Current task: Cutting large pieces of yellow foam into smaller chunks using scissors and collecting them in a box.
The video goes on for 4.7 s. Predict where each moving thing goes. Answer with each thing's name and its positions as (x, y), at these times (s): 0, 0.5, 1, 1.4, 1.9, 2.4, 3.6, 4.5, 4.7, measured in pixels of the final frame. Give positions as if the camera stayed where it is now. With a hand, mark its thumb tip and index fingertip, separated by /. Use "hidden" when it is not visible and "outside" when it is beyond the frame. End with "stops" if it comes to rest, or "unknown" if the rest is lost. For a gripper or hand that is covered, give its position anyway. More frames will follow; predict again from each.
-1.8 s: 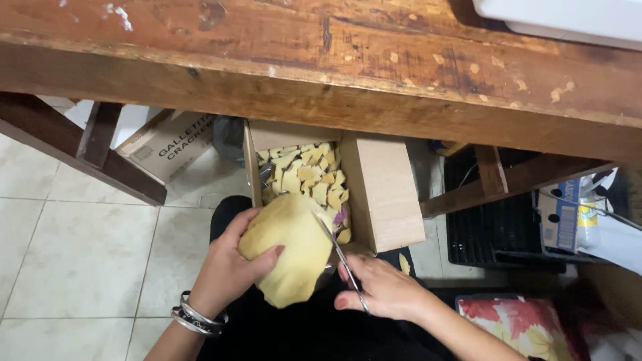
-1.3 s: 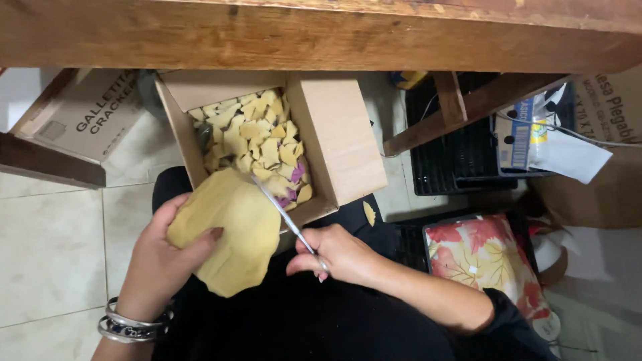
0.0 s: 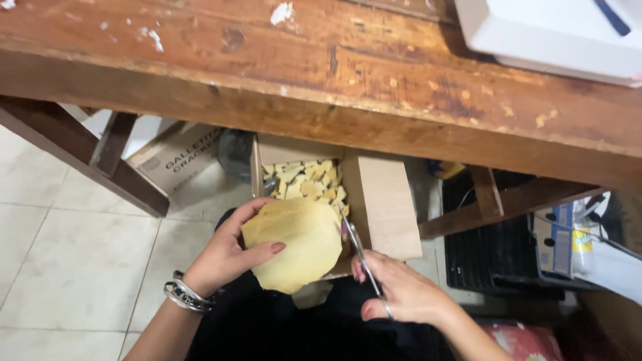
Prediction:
large yellow foam piece: (293, 244) (302, 241) (285, 233) (293, 256) (291, 255) (291, 271) (298, 261) (298, 270) (294, 265)
metal scissors: (363, 263) (350, 244) (350, 257) (349, 271) (346, 260) (345, 285) (343, 270) (342, 265) (348, 262)
left hand: (279, 248)/(276, 206) (288, 231)/(286, 200) (276, 247)/(259, 210) (285, 264)/(275, 222) (284, 262)/(272, 218) (290, 270)/(292, 249) (302, 250)/(298, 219) (318, 256)/(299, 250) (307, 258)/(298, 221)
right hand: (356, 311)/(360, 279) (347, 264)/(349, 274) unknown

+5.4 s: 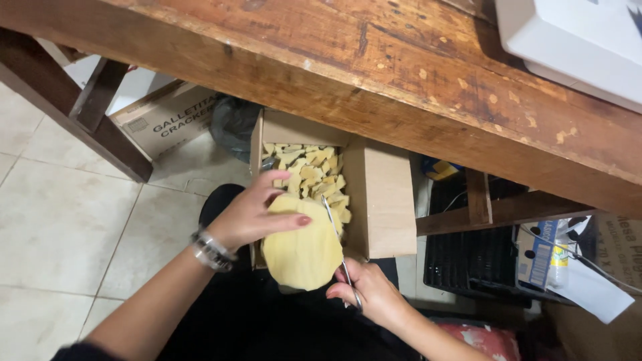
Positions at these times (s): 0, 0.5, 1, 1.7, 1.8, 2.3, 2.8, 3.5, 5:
large yellow foam piece: (301, 243) (296, 234) (300, 248) (296, 250) (298, 256) (285, 249) (301, 255) (299, 261) (287, 256)
metal scissors: (341, 254) (342, 254) (335, 266) (334, 267) (333, 268) (337, 259) (334, 270) (332, 265) (351, 257)
left hand: (310, 228)/(291, 177) (297, 236)/(285, 201) (308, 250)/(306, 237) (299, 239)/(291, 212) (303, 249)/(300, 229) (288, 229)/(287, 210) (309, 237)/(307, 227) (306, 235)/(307, 220) (301, 238)/(293, 233)
right hand: (326, 289)/(347, 283) (333, 286)/(345, 287) (319, 303)/(336, 291) (320, 302)/(337, 302) (324, 302)/(334, 298) (330, 294)/(338, 296) (318, 300)/(330, 299) (320, 293)/(325, 295) (343, 300)/(351, 281)

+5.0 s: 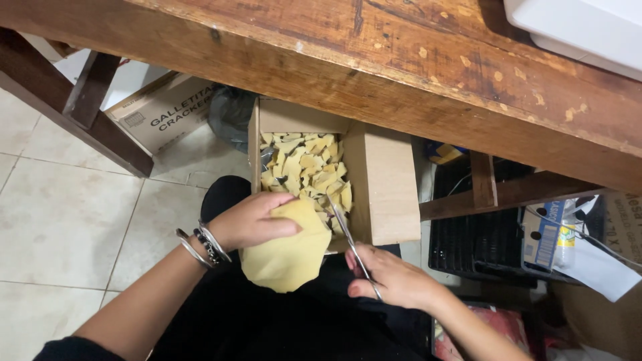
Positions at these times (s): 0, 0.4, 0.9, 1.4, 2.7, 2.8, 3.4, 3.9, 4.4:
large yellow foam piece: (287, 247) (294, 258) (293, 229) (299, 246) (284, 229) (279, 224) (296, 230) (286, 234) (298, 244)
metal scissors: (352, 246) (340, 256) (344, 237) (341, 256) (346, 244) (349, 252) (338, 253) stops
left hand: (300, 229)/(293, 223) (313, 244)/(312, 232) (290, 229)/(281, 192) (300, 241)/(298, 207) (277, 227)/(268, 198) (268, 221)/(259, 195) (287, 227)/(278, 203) (278, 235)/(263, 215) (298, 249)/(268, 225)
right hand: (345, 289)/(352, 270) (331, 300)/(350, 274) (335, 274)/(351, 274) (325, 299)/(349, 277) (346, 286)/(345, 279) (350, 291)/(343, 283) (337, 287)/(334, 282) (333, 286)/(343, 286) (327, 293)/(349, 278)

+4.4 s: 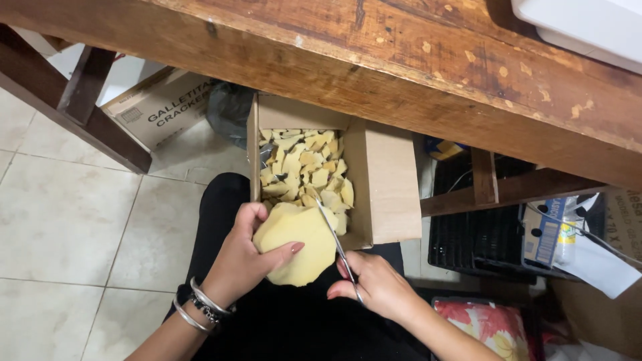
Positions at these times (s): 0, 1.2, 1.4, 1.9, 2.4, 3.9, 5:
large yellow foam piece: (297, 244) (295, 240) (297, 237) (280, 227) (293, 236) (298, 242) (292, 235)
metal scissors: (339, 249) (344, 256) (339, 249) (355, 250) (337, 249) (341, 255) (333, 259)
left hand: (298, 249)/(267, 225) (296, 241)/(275, 208) (301, 238)/(280, 208) (277, 228)/(264, 201) (291, 234)/(279, 205) (302, 251)/(281, 208) (296, 237)/(276, 210)
right hand: (326, 293)/(348, 277) (331, 308)/(354, 265) (324, 294)/(351, 276) (354, 291)/(353, 280) (327, 292)/(349, 288) (326, 304)/(352, 274) (319, 298)/(340, 291)

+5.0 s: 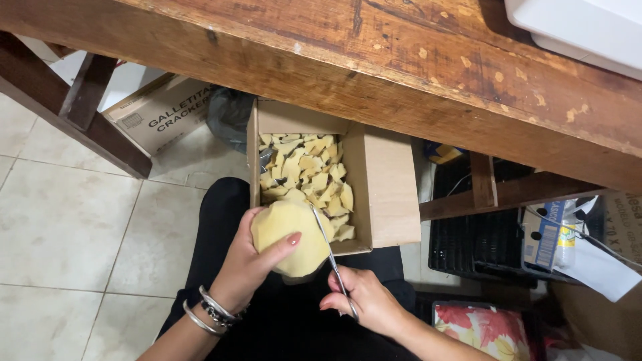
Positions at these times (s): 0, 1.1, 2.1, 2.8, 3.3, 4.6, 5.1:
large yellow foam piece: (292, 238) (289, 245) (297, 247) (295, 245) (292, 244) (302, 252) (291, 233)
left hand: (296, 239)/(276, 213) (287, 254)/(273, 216) (292, 253)/(286, 215) (301, 254)/(289, 213) (299, 250)/(290, 209) (309, 246)/(301, 221) (301, 239)/(284, 205)
right hand: (319, 301)/(341, 294) (324, 295)/(339, 297) (326, 295)/(348, 290) (325, 306)/(347, 287) (338, 319)/(345, 289) (325, 306)/(346, 292) (336, 313)/(344, 288)

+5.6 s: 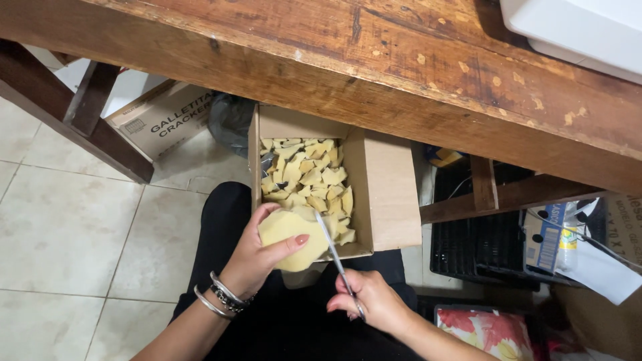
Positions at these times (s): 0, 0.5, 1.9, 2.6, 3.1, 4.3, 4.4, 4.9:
large yellow foam piece: (293, 240) (307, 248) (299, 228) (313, 223) (319, 236) (314, 235) stops
metal scissors: (338, 263) (344, 264) (351, 246) (351, 232) (354, 236) (351, 243) (351, 243) (358, 238)
left hand: (302, 239)/(285, 213) (314, 250)/(296, 221) (300, 231)/(289, 201) (314, 222)/(313, 195) (330, 232)/(324, 214) (328, 230)/(310, 212) (323, 229)/(308, 206) (321, 243)/(305, 207)
right hand: (326, 305)/(347, 296) (330, 315)/(352, 273) (343, 287)/(356, 282) (343, 274)/(364, 266) (348, 283)/(365, 244) (345, 282)/(365, 268) (345, 280)/(366, 270) (359, 296)/(368, 243)

